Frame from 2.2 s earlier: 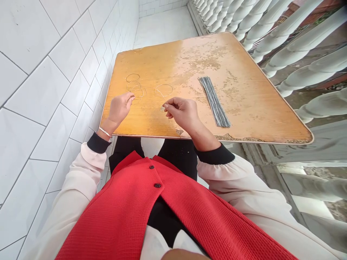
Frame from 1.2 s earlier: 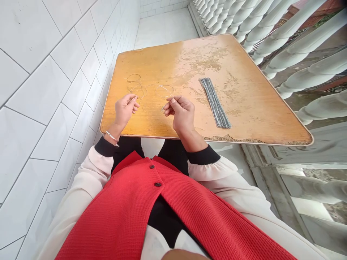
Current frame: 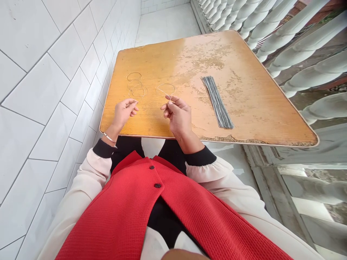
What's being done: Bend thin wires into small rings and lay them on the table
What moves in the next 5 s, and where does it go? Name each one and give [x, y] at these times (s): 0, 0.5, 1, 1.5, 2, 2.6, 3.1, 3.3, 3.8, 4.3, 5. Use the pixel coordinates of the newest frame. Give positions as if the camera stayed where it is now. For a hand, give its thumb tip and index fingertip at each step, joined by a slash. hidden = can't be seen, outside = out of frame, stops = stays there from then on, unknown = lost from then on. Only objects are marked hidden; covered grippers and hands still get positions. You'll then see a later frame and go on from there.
thin silver wire: [152, 89] [153, 89] [155, 87] [155, 88] [154, 87] [153, 89] [156, 95] [154, 99] [152, 103] [154, 102] [154, 99]
left hand: [136, 103]/[137, 104] [139, 106]/[141, 107] [146, 107]/[147, 106] [142, 105]/[142, 103] [146, 105]/[147, 103] [146, 106]/[146, 104] [141, 113]/[141, 111] [141, 116]/[142, 114] [147, 107]/[148, 111] [148, 104]/[150, 109] [148, 103]/[150, 106]
right hand: [165, 100]/[166, 98] [162, 103]/[163, 104] [162, 104]/[164, 104] [171, 95]/[166, 107] [166, 99]/[166, 104] [161, 102]/[160, 104] [172, 96]/[171, 94] [161, 101]/[160, 102] [156, 106]/[156, 108] [159, 100]/[158, 106] [161, 98]/[157, 105]

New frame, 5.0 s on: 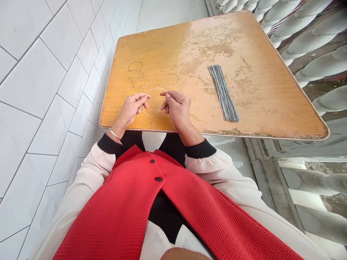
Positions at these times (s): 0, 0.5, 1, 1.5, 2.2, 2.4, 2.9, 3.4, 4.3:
thin silver wire: [156, 90] [152, 94] [153, 90] [155, 89] [154, 80] [155, 77] [152, 85] [156, 99] [155, 90]
left hand: [149, 95]/[151, 98] [142, 111]/[147, 105] [152, 112]/[153, 104] [151, 106]/[152, 100] [146, 106]/[153, 102] [147, 106]/[152, 104] [144, 105]/[146, 102] [155, 102]/[152, 104] [151, 109]/[151, 113]
right hand: [163, 90]/[159, 97] [159, 94]/[156, 98] [162, 94]/[158, 92] [162, 96]/[158, 90] [155, 103]/[155, 107] [158, 101]/[157, 106] [163, 98]/[162, 105] [158, 98]/[161, 101] [160, 100]/[158, 105]

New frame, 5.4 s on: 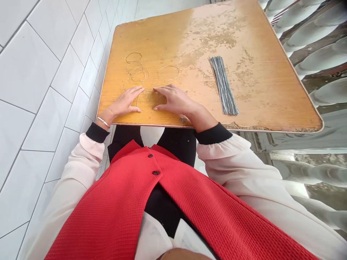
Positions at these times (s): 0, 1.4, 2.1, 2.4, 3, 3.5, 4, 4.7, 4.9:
thin silver wire: [148, 94] [148, 96] [147, 97] [149, 96] [156, 88] [156, 83] [158, 81] [157, 81] [156, 79]
left hand: [142, 111]/[145, 90] [139, 103]/[143, 96] [137, 100]/[138, 95] [137, 98]/[144, 94] [150, 87]/[147, 96] [150, 79]/[143, 94] [151, 77]/[142, 97] [151, 78]/[143, 98] [148, 77]/[142, 96]
right hand: [154, 108]/[151, 90] [154, 106]/[149, 99] [153, 108]/[153, 111] [155, 105]/[152, 103] [159, 89]/[158, 92] [161, 89]/[158, 95] [167, 82]/[160, 88] [167, 81]/[161, 82] [163, 83]/[160, 83]

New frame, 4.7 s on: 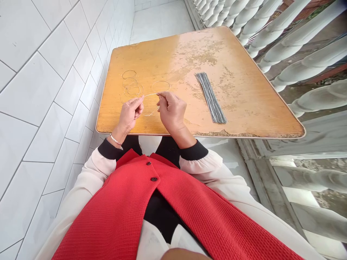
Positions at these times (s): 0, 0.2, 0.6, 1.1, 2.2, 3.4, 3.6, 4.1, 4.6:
thin silver wire: [151, 95] [150, 93] [150, 93] [149, 91] [150, 87] [152, 82] [152, 82] [150, 86] [147, 89]
left hand: [145, 93]/[139, 110] [143, 92]/[138, 109] [141, 88]/[137, 107] [137, 86]/[134, 104] [139, 88]/[141, 105] [152, 109]/[153, 110] [151, 108]/[151, 107] [145, 106]/[147, 101] [138, 105]/[136, 98]
right hand: [160, 95]/[155, 96] [157, 96]/[154, 97] [159, 94]/[158, 98] [158, 94]/[155, 98] [161, 94]/[156, 97] [157, 96]/[156, 101] [158, 95]/[156, 100] [151, 102]/[154, 102] [151, 106]/[153, 104]

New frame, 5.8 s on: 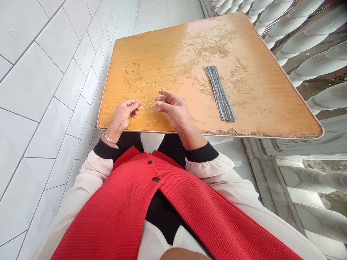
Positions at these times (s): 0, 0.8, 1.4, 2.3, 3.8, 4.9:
thin silver wire: [148, 87] [146, 94] [147, 95] [146, 100] [149, 103] [150, 104]
left hand: [141, 101]/[141, 105] [141, 102]/[141, 107] [140, 105]/[139, 108] [137, 107]/[136, 112] [148, 110]/[151, 108] [147, 117]/[148, 104]
right hand: [154, 103]/[157, 93] [146, 115]/[147, 108] [149, 107]/[145, 107] [152, 108]/[151, 112] [162, 106]/[152, 104] [151, 113]/[150, 103]

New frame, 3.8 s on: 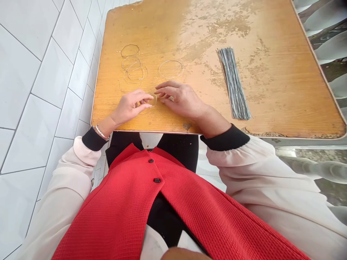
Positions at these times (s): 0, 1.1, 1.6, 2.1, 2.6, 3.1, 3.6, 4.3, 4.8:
thin silver wire: [148, 96] [149, 96] [148, 97] [146, 98] [143, 100] [142, 103] [142, 101] [144, 100] [145, 105]
left hand: [148, 104]/[151, 101] [146, 111]/[147, 96] [144, 109]/[145, 94] [139, 113]/[143, 103] [138, 108]/[142, 102] [136, 115]/[138, 109] [134, 100]/[138, 96] [138, 96]/[140, 96] [147, 90]/[147, 96]
right hand: [163, 99]/[152, 96] [151, 107]/[149, 95] [154, 107]/[150, 97] [151, 108]/[147, 112] [150, 109]/[145, 111] [155, 113]/[147, 111] [145, 106]/[152, 109] [152, 99]/[151, 99] [152, 98]/[146, 100]

